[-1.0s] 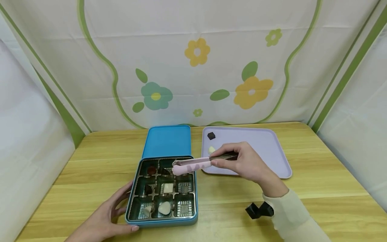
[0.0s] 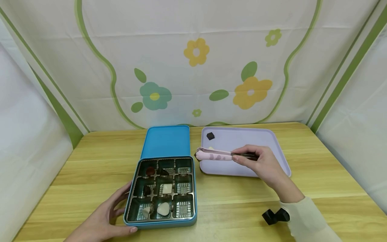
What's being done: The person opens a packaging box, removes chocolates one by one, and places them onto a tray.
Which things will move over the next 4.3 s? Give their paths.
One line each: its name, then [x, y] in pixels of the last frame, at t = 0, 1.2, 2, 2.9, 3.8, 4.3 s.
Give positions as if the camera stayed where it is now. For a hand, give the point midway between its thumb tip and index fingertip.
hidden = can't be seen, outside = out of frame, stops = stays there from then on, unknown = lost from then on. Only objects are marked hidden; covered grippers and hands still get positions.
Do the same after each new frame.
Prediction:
pink-tipped metal tongs: [227, 156] [236, 164] [238, 163] [238, 157] [212, 152] [188, 161]
brown square chocolate: [198, 155] [209, 164] [210, 164] [210, 164] [210, 164] hidden
right hand: [233, 158] [241, 164] [242, 162] [243, 158] [217, 154] [191, 160]

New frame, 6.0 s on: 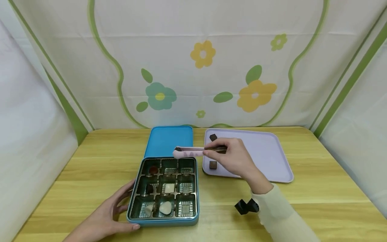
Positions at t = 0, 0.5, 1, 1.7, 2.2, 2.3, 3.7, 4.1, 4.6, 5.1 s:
pink-tipped metal tongs: [200, 151] [224, 150] [250, 145] [252, 140] [250, 142] [250, 142] [259, 142] [262, 142] [261, 138] [236, 142]
dark round chocolate: [178, 149] [199, 144] [227, 136] [234, 133] [232, 136] [232, 136] [239, 138] stops
right hand: [204, 153] [229, 151] [255, 148] [257, 142] [254, 143] [254, 143] [264, 143] [268, 143] [267, 140] [241, 144]

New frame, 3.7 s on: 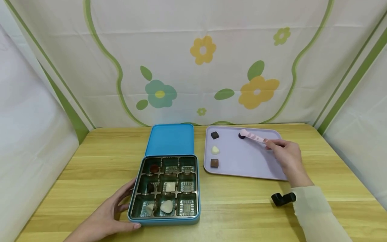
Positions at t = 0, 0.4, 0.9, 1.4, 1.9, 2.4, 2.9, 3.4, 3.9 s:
pink-tipped metal tongs: [262, 140] [264, 140] [264, 136] [238, 140] [210, 162] [190, 176] [178, 176] [176, 177] [182, 175]
right hand: [267, 141] [270, 141] [269, 137] [244, 142] [216, 164] [194, 177] [179, 178] [178, 179] [185, 175]

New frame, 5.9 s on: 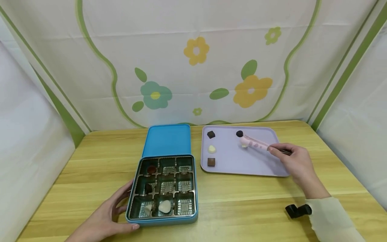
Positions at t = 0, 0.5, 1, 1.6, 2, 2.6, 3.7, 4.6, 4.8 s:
pink-tipped metal tongs: [265, 147] [261, 147] [260, 148] [262, 148] [263, 146] [257, 146] [253, 147] [203, 174] [190, 186]
right hand: [270, 148] [266, 149] [266, 149] [268, 149] [268, 147] [262, 147] [259, 148] [208, 175] [194, 187]

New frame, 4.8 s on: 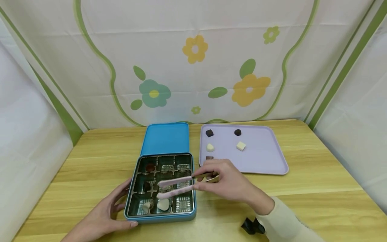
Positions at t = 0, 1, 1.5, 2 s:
pink-tipped metal tongs: [189, 184] [171, 195] [176, 190] [192, 173]
white heart-shaped chocolate: [163, 204] [162, 204] [161, 202] [165, 184]
right hand: [192, 184] [173, 196] [179, 190] [197, 173]

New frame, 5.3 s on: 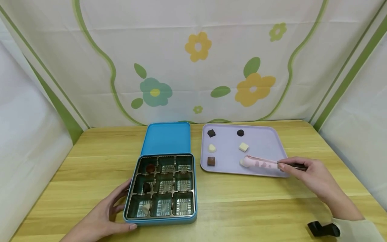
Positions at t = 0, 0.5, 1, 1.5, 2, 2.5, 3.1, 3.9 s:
pink-tipped metal tongs: [275, 164] [276, 164] [277, 163] [276, 162] [272, 161] [247, 159] [204, 159] [170, 158]
right hand: [281, 166] [281, 165] [283, 164] [283, 164] [279, 163] [253, 160] [208, 160] [171, 159]

